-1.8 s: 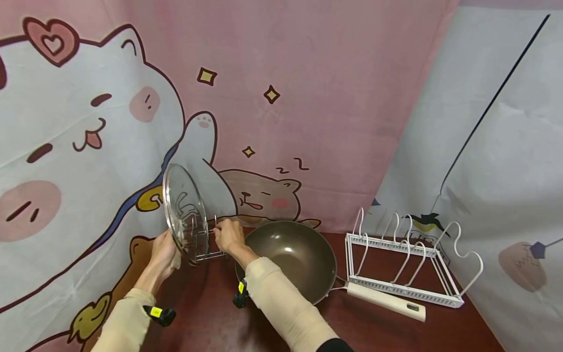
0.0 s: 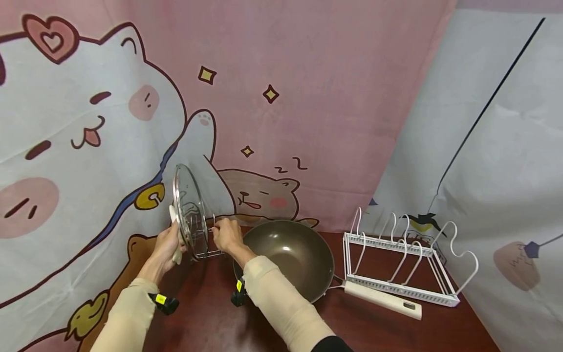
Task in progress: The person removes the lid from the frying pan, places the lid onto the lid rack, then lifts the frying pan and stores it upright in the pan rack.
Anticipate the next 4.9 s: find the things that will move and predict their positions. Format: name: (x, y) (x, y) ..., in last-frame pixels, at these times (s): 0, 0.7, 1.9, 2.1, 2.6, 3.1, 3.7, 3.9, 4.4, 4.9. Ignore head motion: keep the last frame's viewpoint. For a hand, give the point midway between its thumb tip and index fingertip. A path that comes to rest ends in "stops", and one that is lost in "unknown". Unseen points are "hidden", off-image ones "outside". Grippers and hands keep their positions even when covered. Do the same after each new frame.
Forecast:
right hand: (218, 227) (218, 228) (225, 232) (229, 233) (236, 240) (247, 247) (263, 261) (268, 264) (288, 275) (304, 282)

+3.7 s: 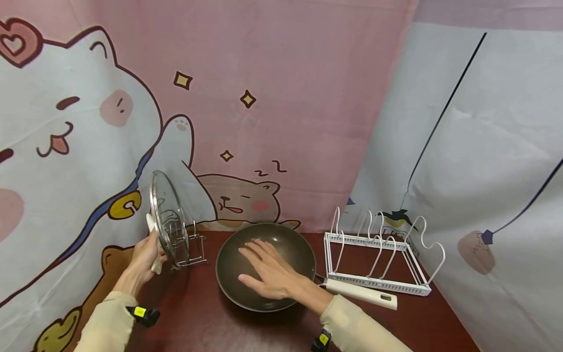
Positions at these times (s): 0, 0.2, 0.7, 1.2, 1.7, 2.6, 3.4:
right hand: (245, 263) (251, 267) (271, 276) (287, 282) (307, 287) (344, 292) (357, 290)

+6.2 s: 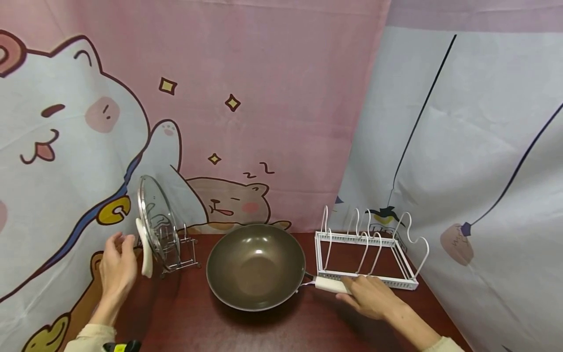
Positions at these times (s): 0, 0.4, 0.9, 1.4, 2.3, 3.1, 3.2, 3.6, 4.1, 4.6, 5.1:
left hand: (126, 234) (123, 227) (150, 220) (194, 228) (227, 269) (226, 286) (226, 286) (226, 285) (225, 280) (225, 276) (224, 273)
right hand: (348, 294) (349, 293) (349, 294) (348, 295) (349, 295) (348, 297) (348, 297) (348, 299) (346, 310) (343, 315) (337, 319)

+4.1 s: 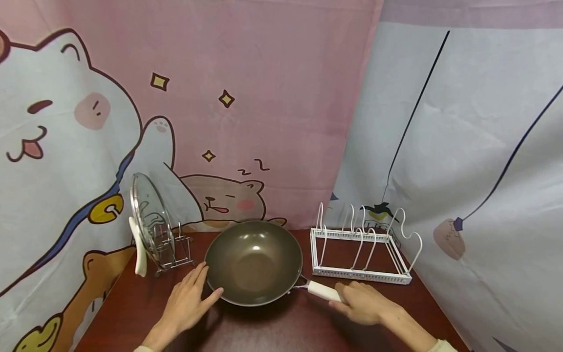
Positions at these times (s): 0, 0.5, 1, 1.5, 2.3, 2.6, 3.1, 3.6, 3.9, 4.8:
right hand: (341, 306) (338, 311) (332, 315) (328, 320) (323, 328) (321, 331) (317, 337) (313, 339) (308, 339) (296, 327)

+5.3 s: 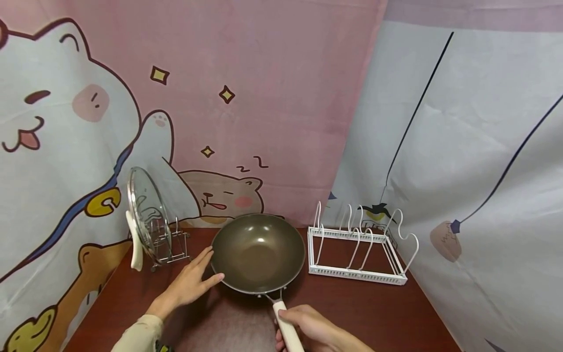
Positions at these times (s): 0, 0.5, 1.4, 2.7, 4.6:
left hand: (223, 262) (223, 260) (225, 252) (240, 270) (287, 349)
right hand: (282, 323) (275, 323) (265, 320) (267, 309) (258, 307)

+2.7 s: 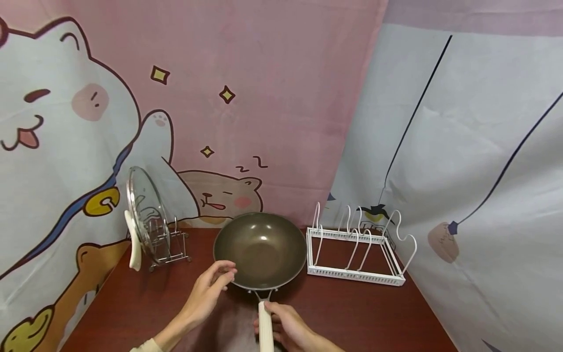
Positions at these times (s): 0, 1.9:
left hand: (239, 270) (285, 349)

